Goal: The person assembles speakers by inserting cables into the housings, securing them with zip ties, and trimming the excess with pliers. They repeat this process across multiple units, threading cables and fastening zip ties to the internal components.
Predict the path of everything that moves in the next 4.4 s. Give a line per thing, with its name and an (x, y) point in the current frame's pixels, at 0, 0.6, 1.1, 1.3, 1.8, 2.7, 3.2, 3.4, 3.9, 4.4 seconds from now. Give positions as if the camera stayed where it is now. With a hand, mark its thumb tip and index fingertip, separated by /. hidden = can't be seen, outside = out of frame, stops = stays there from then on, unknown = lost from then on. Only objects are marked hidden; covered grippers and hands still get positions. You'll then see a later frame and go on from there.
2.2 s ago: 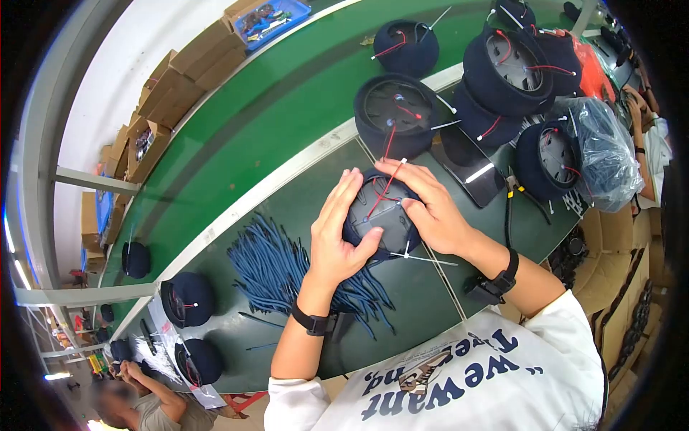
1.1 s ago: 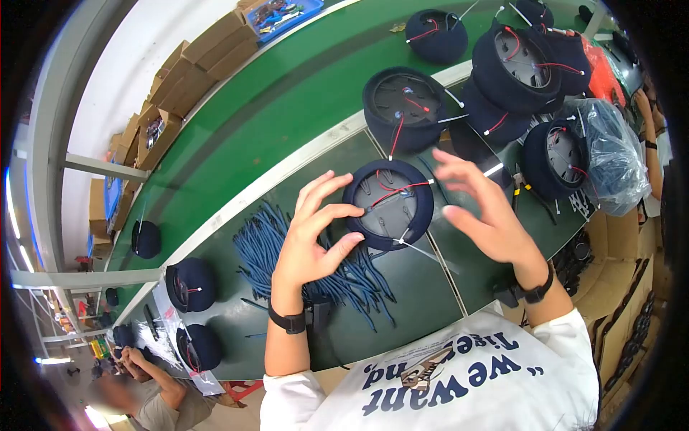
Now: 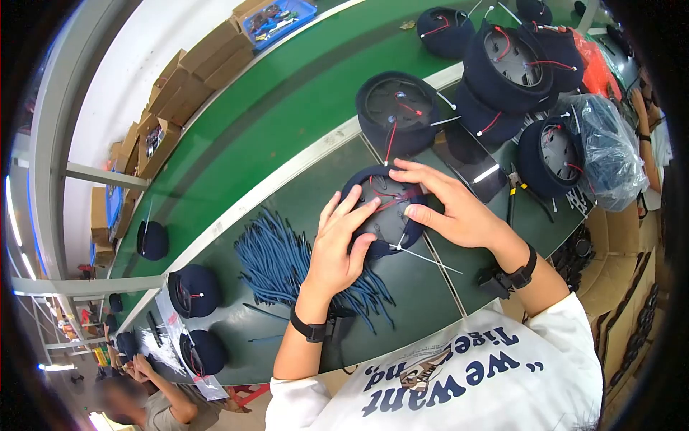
navy fabric-covered speaker housing: (383, 210) (382, 211) (384, 209) (382, 209) (390, 215) (390, 215) (390, 215) (390, 215) (390, 215) (399, 217)
short blue braided cable: (429, 181) (429, 181) (429, 181) (436, 185) (423, 195) (393, 219) (387, 219) (380, 229) (382, 222) (419, 224)
left hand: (375, 233)/(369, 197) (373, 235)/(357, 208) (392, 250)/(399, 240) (378, 252)/(362, 227) (455, 283)/(442, 273) (397, 232)/(388, 218) (394, 223)/(386, 215) (389, 221)/(385, 213) (387, 222)/(383, 213) (392, 273)/(380, 182)
right hand: (411, 213)/(396, 176) (418, 197)/(421, 162) (432, 262)/(435, 253) (452, 209)/(454, 199) (483, 262)/(462, 278) (419, 191)/(413, 184) (406, 202)/(404, 192) (401, 211)/(396, 195) (406, 209)/(398, 192) (432, 213)/(425, 205)

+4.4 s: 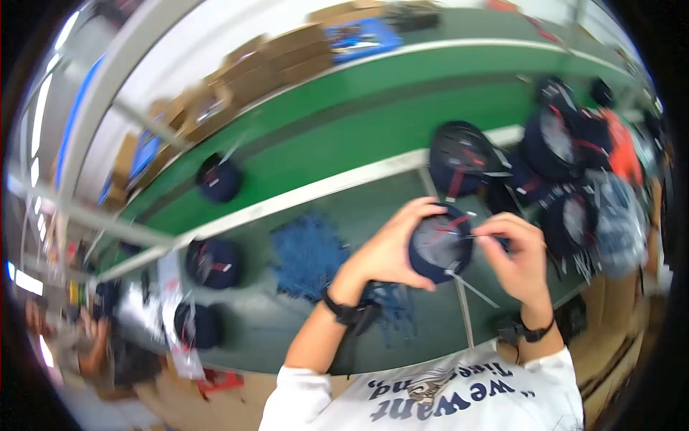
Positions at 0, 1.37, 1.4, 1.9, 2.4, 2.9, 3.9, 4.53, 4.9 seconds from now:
navy fabric-covered speaker housing: (441, 244) (432, 229) (432, 230) (428, 226) (423, 222) stops
short blue braided cable: (487, 237) (464, 265) (464, 266) (483, 269) (479, 267) stops
left hand: (429, 288)/(443, 207) (446, 257)/(449, 238) (447, 257)/(450, 239) (445, 252)/(450, 240) (441, 248)/(449, 251) (444, 243)/(432, 233) (450, 251)/(433, 235) stops
right hand: (483, 239)/(480, 231) (460, 271)/(459, 266) (460, 271)/(459, 267) (460, 266)/(463, 261) (455, 261)/(459, 254) (452, 267)/(455, 252) (455, 269)/(454, 259) (463, 269)/(465, 257) (457, 272)/(456, 257)

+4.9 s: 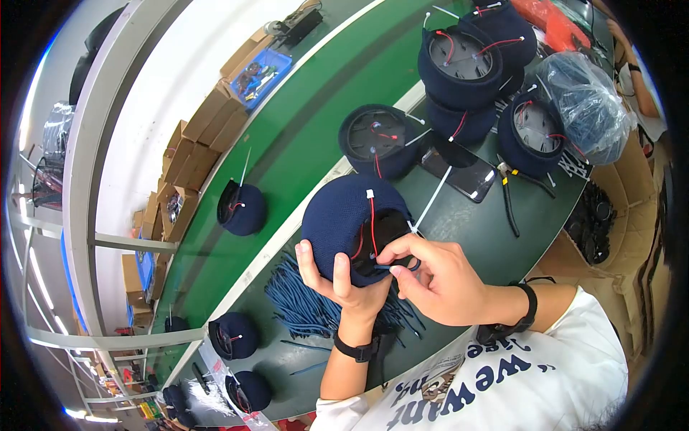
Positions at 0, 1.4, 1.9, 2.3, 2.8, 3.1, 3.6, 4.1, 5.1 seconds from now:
navy fabric-covered speaker housing: (357, 228) hidden (396, 230) (389, 227) (380, 223) (373, 218) stops
short blue braided cable: (403, 264) hidden hidden hidden (415, 220) (417, 225) hidden hidden hidden

